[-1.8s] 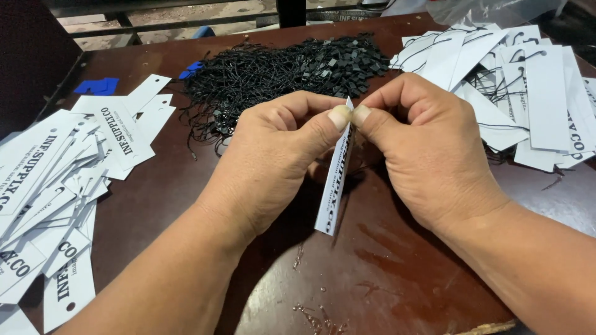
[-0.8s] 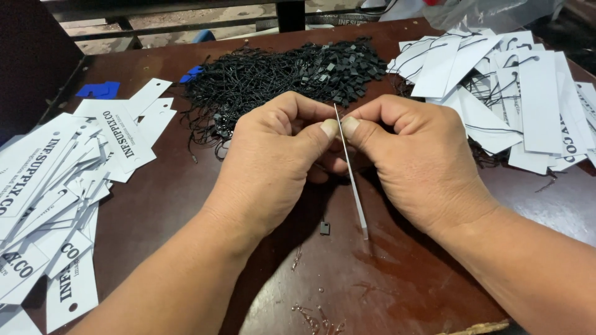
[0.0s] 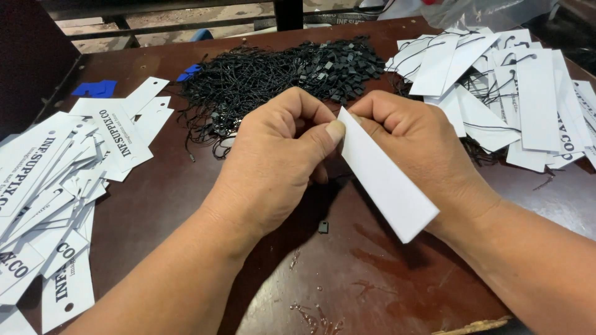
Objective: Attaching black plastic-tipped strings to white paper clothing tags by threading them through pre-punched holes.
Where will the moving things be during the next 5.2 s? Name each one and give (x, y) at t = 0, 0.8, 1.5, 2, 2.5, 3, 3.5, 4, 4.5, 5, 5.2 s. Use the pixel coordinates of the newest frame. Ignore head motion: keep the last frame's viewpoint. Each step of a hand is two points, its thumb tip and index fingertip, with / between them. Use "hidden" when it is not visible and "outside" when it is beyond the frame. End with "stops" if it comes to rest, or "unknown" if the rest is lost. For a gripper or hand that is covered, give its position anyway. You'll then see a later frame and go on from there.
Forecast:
white paper clothing tag: (386, 177) (365, 175) (363, 144) (379, 130) (391, 120) (413, 100) (420, 94) (502, 44) (508, 53) stops
black plastic-tipped string: (327, 181) (330, 142) (311, 104) (342, 107) (360, 93) (392, 65) (403, 67) (436, 58) (473, 49) stops
left hand: (338, 127)/(333, 136) (320, 118)/(316, 135) (245, 82)/(234, 92) (311, 118)/(301, 135) (289, 114)/(297, 114) (283, 136)/(303, 134) (285, 140)/(304, 133) (278, 117)/(292, 116) (212, 101)/(221, 79) (353, 166)/(342, 140) (323, 141)/(313, 138)
right hand: (344, 121)/(341, 142) (343, 133)/(327, 139) (361, 109)/(351, 119) (381, 95)/(382, 109) (396, 87)/(391, 88) (417, 69)/(415, 63) (425, 88)/(439, 55) (549, 9)/(550, 51) (395, 80)/(377, 66) (357, 116)/(343, 96) (370, 110)/(358, 114)

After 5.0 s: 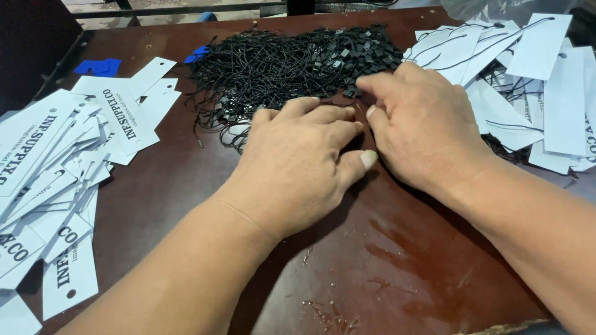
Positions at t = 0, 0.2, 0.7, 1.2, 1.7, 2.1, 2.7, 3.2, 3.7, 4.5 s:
black plastic-tipped string: hidden hidden hidden (354, 97) (364, 101) (372, 95) (367, 101) (360, 101) (365, 87) (364, 87)
left hand: (372, 158)/(360, 130) (340, 131)/(329, 128) (328, 123)/(331, 103) (337, 114)/(345, 96) (349, 101)/(381, 96) (348, 100)/(351, 111) (343, 96)/(340, 102) (347, 97)/(343, 107) (331, 97)/(336, 97) (325, 93)/(331, 96)
right hand: (375, 107)/(361, 85) (390, 100)/(376, 104) (366, 110)/(367, 116) (367, 92)/(376, 106) (382, 106)/(379, 96) (395, 92)/(374, 92) (403, 102)/(378, 107) (364, 100)/(370, 112) (399, 91)/(394, 104) (406, 101)/(391, 100)

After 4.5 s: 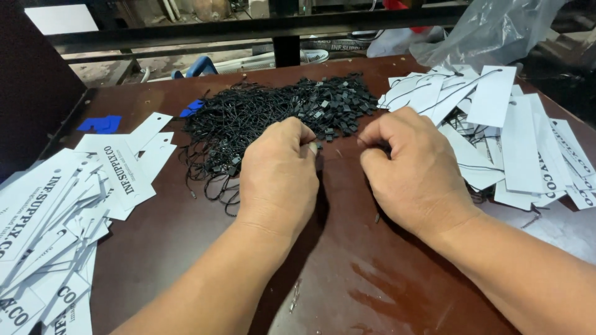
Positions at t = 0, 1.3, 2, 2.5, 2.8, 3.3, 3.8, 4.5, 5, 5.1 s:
black plastic-tipped string: (340, 140) (339, 148) (358, 129) (374, 141) (355, 151) (323, 156) (333, 176) (343, 164) (337, 160) (339, 155)
left hand: (306, 146)/(312, 147) (327, 148)/(331, 148) (302, 141)/(307, 147) (297, 145)/(306, 152) (306, 141)/(307, 154) (315, 145)/(313, 153) (337, 137)/(327, 111) (340, 145)/(339, 157) (330, 140)/(325, 163) (329, 141)/(327, 165)
right hand: (377, 152)/(365, 151) (340, 157)/(338, 162) (395, 125)/(388, 142) (405, 121)/(395, 133) (373, 136)/(369, 156) (373, 138)/(368, 107) (334, 168)/(339, 172) (344, 149)/(344, 164) (346, 155)/(341, 159) (353, 155)/(350, 142)

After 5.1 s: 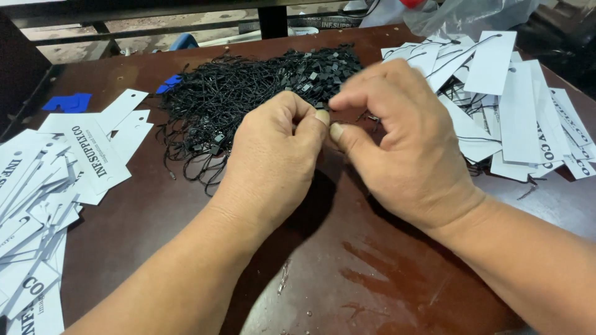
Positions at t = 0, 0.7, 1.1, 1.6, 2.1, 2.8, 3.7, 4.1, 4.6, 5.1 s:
white paper clothing tag: hidden hidden hidden outside (235, 160) (320, 165) (373, 180) (354, 166) (354, 158) (373, 127)
black plastic-tipped string: (329, 126) (319, 147) (310, 161) (312, 159) (314, 157) (336, 163) (320, 174) (294, 128) (311, 141) (351, 105)
left hand: (319, 111)/(316, 137) (288, 90)/(275, 106) (61, 167)/(11, 154) (9, 156)/outside (218, 171)/(242, 117) (325, 168)/(342, 122) (315, 132)/(312, 152) (277, 123)/(268, 128) (325, 145)/(318, 137) (303, 151)/(297, 173)
right hand: (344, 124)/(341, 108) (336, 123)/(337, 138) (339, 125)/(337, 139) (339, 126)/(338, 141) (342, 123)/(338, 139) (342, 121)/(341, 134) (351, 116)/(322, 152) (342, 130)/(337, 137) (345, 124)/(341, 127) (383, 94)/(385, 107)

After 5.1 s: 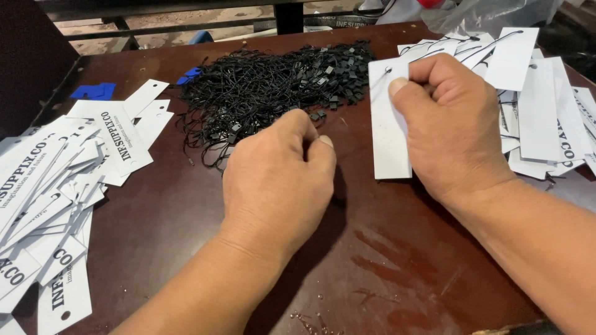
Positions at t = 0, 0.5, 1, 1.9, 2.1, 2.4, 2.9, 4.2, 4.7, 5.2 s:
white paper clothing tag: (389, 119) (408, 102) (444, 101) stops
black plastic-tipped string: (372, 87) (400, 81) (460, 94) stops
black plastic-tipped string: hidden hidden hidden (316, 131) (314, 131) (321, 135) (336, 115) (372, 111) (380, 118) (372, 119)
left hand: (319, 140)/(312, 162) (346, 160)/(350, 172) (321, 142)/(337, 136) (276, 119)/(289, 118) (282, 121)/(296, 121) (321, 137)/(326, 131) (312, 137)/(311, 133) (287, 125)/(295, 134) (284, 121)/(292, 128) (280, 127)/(298, 114)
right hand: (400, 86)/(402, 100) (425, 69)/(434, 71) (523, 12)/(552, 35) (337, 128)/(334, 127) (329, 129)/(342, 132) (332, 111)/(340, 125) (376, 78)/(363, 87) (381, 81)/(375, 98) (391, 77)/(385, 91) (375, 89)/(366, 101)

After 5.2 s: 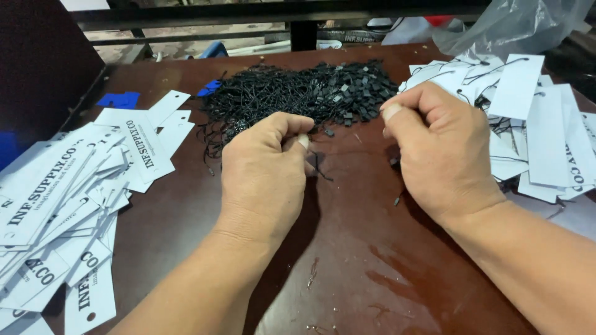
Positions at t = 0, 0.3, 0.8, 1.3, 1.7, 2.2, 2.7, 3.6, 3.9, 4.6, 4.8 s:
black plastic-tipped string: (389, 140) (338, 157) (338, 162) (340, 158) (338, 158) (345, 150) (345, 150) (344, 145) (346, 145) (366, 120) (359, 128)
white paper clothing tag: hidden hidden hidden hidden hidden hidden (45, 155) (325, 180) (331, 185) (320, 128) (313, 127)
left hand: (300, 144)/(318, 132) (314, 143)/(321, 125) (330, 150)/(339, 105) (329, 154)/(342, 111) (325, 157)/(340, 113) (88, 166)/(40, 162) (57, 139)/(32, 145) (322, 165)/(340, 140) (332, 169)/(352, 137) (255, 114)/(307, 114) (316, 140)/(314, 108)
right hand: (393, 112)/(384, 123) (367, 128)/(361, 105) (347, 158)/(339, 155) (342, 155)/(347, 160) (337, 162)/(352, 164) (350, 149)/(350, 165) (352, 151)/(353, 167) (352, 146)/(348, 156) (350, 147)/(352, 161) (371, 126)/(371, 138) (362, 132)/(364, 145)

